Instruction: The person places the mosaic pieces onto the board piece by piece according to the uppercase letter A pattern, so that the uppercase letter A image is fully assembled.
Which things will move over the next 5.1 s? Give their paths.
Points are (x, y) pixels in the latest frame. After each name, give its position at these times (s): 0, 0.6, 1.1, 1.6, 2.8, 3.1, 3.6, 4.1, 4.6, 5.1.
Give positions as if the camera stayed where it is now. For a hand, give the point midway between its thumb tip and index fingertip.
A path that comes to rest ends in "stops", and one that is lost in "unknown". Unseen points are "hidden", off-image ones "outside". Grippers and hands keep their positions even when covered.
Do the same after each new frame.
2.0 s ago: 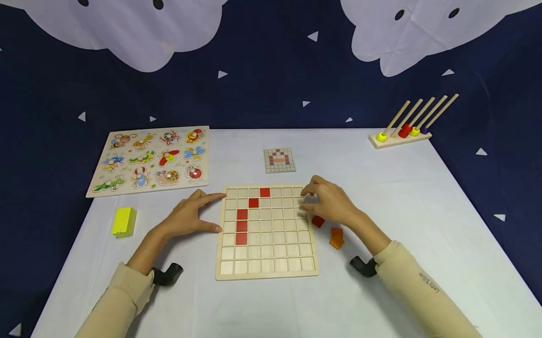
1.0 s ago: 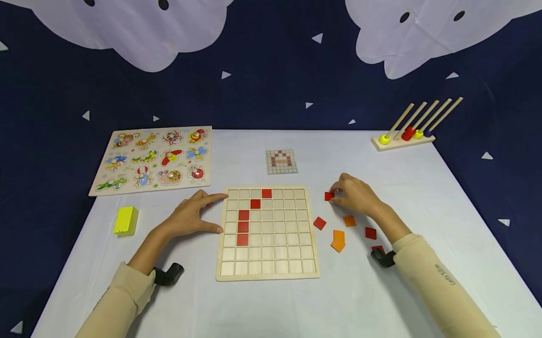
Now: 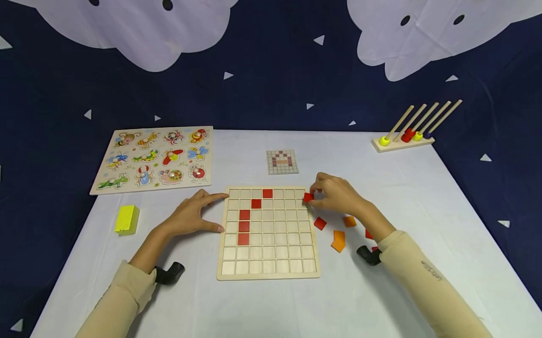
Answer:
red square mosaic tile: (308, 197) (283, 200) (279, 203) stops
red square mosaic tile: (320, 223) (320, 223) (320, 223) (320, 223) (320, 222) (320, 221) (319, 218) (307, 215) (295, 214) (291, 214)
right hand: (311, 200) (286, 203) (281, 205) (281, 206) (323, 227) (324, 226) (324, 222) (311, 218) (298, 217) (294, 216)

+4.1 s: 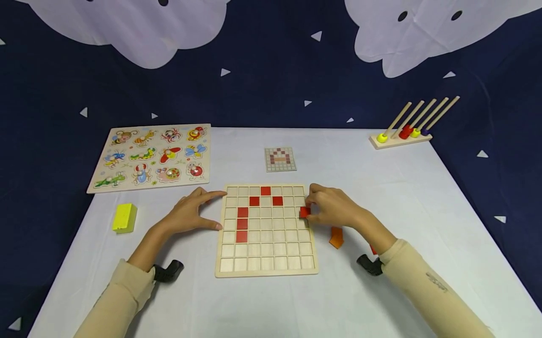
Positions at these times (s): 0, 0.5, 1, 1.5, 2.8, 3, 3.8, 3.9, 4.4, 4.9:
red square mosaic tile: (305, 212) (293, 212) stops
red square mosaic tile: (367, 231) (367, 231) (367, 231) (367, 231) (367, 231) (367, 231) (369, 231) (368, 230) (356, 226) (334, 221)
right hand: (309, 216) (296, 214) (292, 214) (291, 213) (353, 224) (361, 228) (371, 236) (372, 236) (358, 230) (336, 224)

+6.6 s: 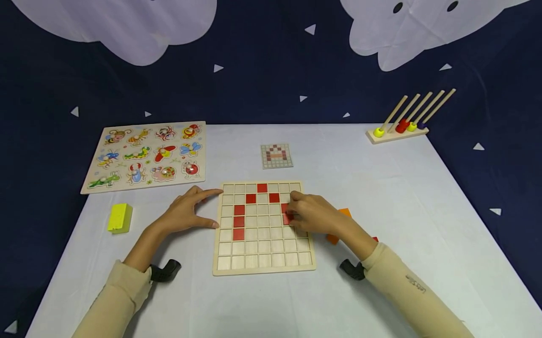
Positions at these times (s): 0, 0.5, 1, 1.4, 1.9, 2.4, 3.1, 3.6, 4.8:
red square mosaic tile: (375, 239) (375, 239) (375, 239) (375, 239) (374, 242) (375, 242) (367, 240) (348, 232) (299, 230)
right hand: (290, 222) (290, 223) (315, 224) (341, 229) (369, 243) (377, 246) (369, 245) (350, 236) (301, 234)

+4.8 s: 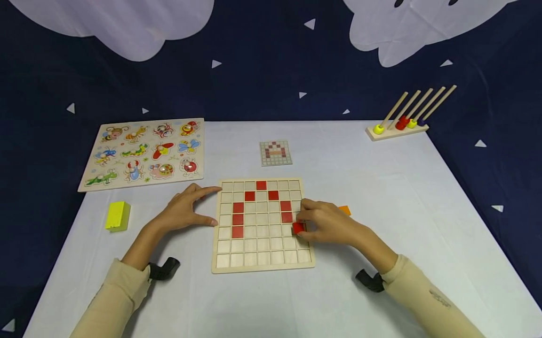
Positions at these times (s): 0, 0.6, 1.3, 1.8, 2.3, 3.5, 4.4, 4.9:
orange square mosaic tile: (333, 236) (333, 236) (333, 236) (333, 236) (335, 237) (319, 232) (278, 220) (258, 216)
right hand: (300, 232) (290, 232) (293, 233) (326, 235) (335, 239) (321, 237) (280, 224) (261, 220)

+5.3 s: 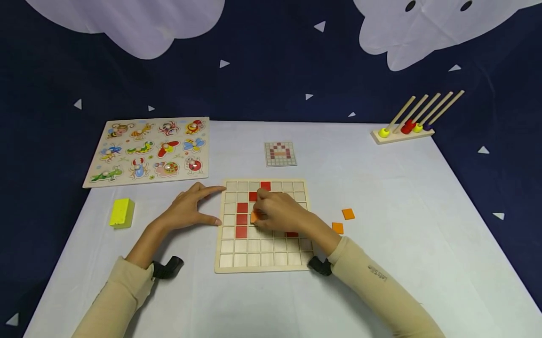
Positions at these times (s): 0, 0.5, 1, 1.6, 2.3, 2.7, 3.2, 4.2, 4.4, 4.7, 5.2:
orange square mosaic tile: (337, 228) (337, 228) (337, 228) (337, 228) (337, 228) (337, 228) (339, 229) (313, 222) (304, 221) (288, 217) (269, 218)
right hand: (258, 221) (256, 221) (255, 221) (256, 222) (297, 228) (330, 231) (342, 233) (315, 226) (307, 224) (291, 220) (275, 221)

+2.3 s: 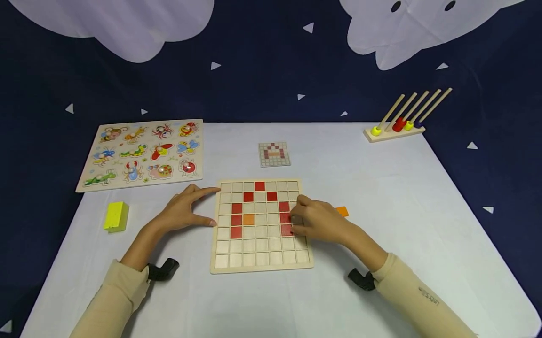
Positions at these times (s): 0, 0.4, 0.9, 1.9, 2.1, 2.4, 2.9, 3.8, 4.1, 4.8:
orange square mosaic tile: (331, 225) (331, 225) (332, 226) (307, 220) (298, 219) (282, 216) (263, 218) stops
right hand: (291, 226) (324, 229) (335, 231) (309, 224) (301, 222) (285, 218) (269, 220) (278, 218) (314, 214) (344, 215)

